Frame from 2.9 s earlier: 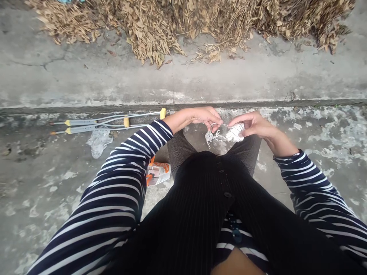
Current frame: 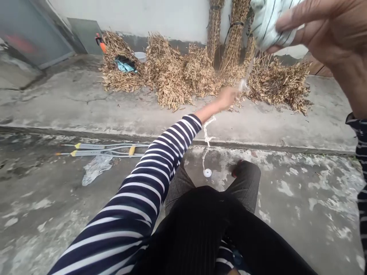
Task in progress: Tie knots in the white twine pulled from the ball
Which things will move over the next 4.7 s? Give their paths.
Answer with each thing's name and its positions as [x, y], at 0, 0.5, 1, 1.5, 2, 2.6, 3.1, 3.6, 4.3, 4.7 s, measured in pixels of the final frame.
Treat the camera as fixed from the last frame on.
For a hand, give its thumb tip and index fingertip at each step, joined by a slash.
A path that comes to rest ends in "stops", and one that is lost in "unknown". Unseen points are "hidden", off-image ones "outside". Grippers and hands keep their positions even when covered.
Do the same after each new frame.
ball of white twine: hidden hidden hidden [277, 51] [247, 88] [252, 83] [284, 46] [312, 3] [245, 93] [264, 80]
left hand: [234, 100]/[236, 103] [208, 101]/[210, 102] [212, 142]/[215, 143] [244, 110]/[248, 112] [207, 147]/[209, 146] [236, 114]/[235, 119] [222, 143]/[223, 145] [214, 150]/[214, 145] [238, 107]/[238, 111] [235, 131]/[231, 135]

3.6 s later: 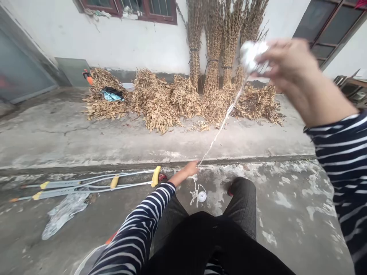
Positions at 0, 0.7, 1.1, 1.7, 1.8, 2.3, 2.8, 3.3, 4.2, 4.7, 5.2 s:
ball of white twine: [255, 58] [223, 116] [237, 104] [270, 63] [272, 55] [222, 109] [228, 122] [237, 132] [238, 141] [234, 136] [230, 117]
left hand: [205, 169]/[205, 164] [220, 127]/[221, 130] [221, 149]/[218, 153] [208, 176]/[204, 181] [204, 179]/[200, 183] [221, 119]/[220, 114] [224, 124]/[222, 128] [225, 132]/[223, 136] [225, 136]/[219, 142] [229, 135]/[226, 138] [233, 141]/[230, 145]
right hand: [245, 71]/[253, 64] [225, 118]/[222, 111] [238, 106]/[240, 101] [266, 67]/[278, 60] [270, 60]/[280, 52] [221, 110]/[222, 103] [232, 125]/[226, 114] [243, 135]/[234, 123] [241, 144]/[234, 136] [237, 137]/[232, 128] [230, 124]/[233, 111]

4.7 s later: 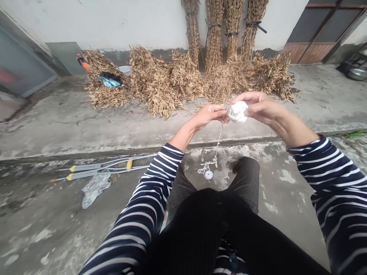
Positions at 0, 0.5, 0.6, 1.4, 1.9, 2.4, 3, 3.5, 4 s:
ball of white twine: [238, 112] [233, 90] [233, 86] [228, 103] [227, 104] [229, 99] [224, 134] [223, 151] [223, 145]
left hand: [232, 112]/[229, 116] [237, 119]/[234, 123] [237, 122]/[233, 129] [227, 146]/[229, 150] [229, 146]/[232, 151] [219, 145]/[218, 149] [213, 131]/[215, 135] [213, 135]/[210, 143] [218, 144]/[219, 139]
right hand: [241, 114]/[235, 103] [233, 98]/[236, 82] [232, 95]/[237, 79] [225, 110]/[228, 96] [223, 111]/[229, 98] [221, 107]/[228, 92] [220, 141]/[218, 135] [226, 155]/[218, 148] [226, 146]/[220, 138]

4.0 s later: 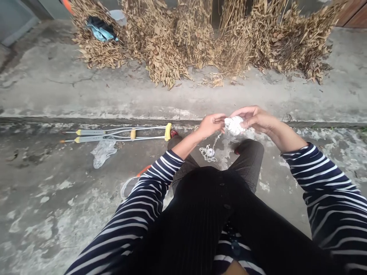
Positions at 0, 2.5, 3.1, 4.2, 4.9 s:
ball of white twine: [234, 125] [296, 109] [256, 108] outside [252, 82]
left hand: [228, 124]/[230, 119] [226, 117]/[226, 119] [245, 120]/[246, 113] [204, 115]/[203, 118] [244, 106]/[239, 99]
right hand: [239, 128]/[232, 117] [293, 113]/[305, 96] [257, 113]/[257, 102] outside [252, 87]/[253, 68]

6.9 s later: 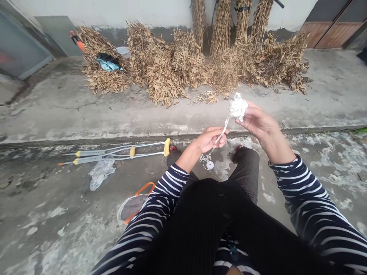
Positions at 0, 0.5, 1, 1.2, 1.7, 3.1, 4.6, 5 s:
ball of white twine: [238, 108] [232, 115] [234, 109] [232, 110] [229, 111] hidden [266, 76] [246, 77]
left hand: [228, 131]/[227, 134] [228, 128]/[225, 124] [227, 127]/[224, 131] [225, 126]/[224, 134] [222, 121]/[223, 129] [209, 155]/[209, 155] unknown
right hand: [239, 112]/[236, 102] [233, 119]/[233, 109] [235, 114]/[235, 106] [233, 115]/[232, 104] [230, 116]/[230, 104] unknown

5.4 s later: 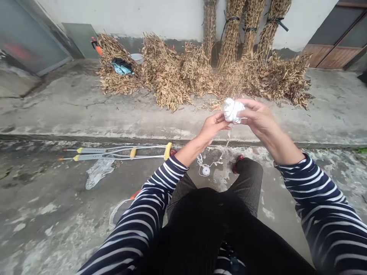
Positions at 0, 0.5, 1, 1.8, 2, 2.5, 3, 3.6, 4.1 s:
ball of white twine: [233, 111] [236, 118] [240, 124] [228, 130] [229, 132] [229, 130] [229, 124] [238, 117] [235, 121]
left hand: [234, 120]/[233, 114] [229, 124]/[227, 130] [226, 137]/[226, 140] [229, 139]/[227, 146] [231, 144]/[227, 151] [225, 146]/[226, 151] [229, 135]/[228, 137] [235, 136]/[234, 132] [226, 135]/[229, 138]
right hand: [234, 115]/[234, 105] [238, 120]/[235, 114] [242, 126]/[238, 118] [227, 135]/[229, 124] [227, 139]/[229, 127] [225, 136]/[232, 124] [224, 131]/[232, 118] [236, 124]/[243, 112] [233, 126]/[239, 115]

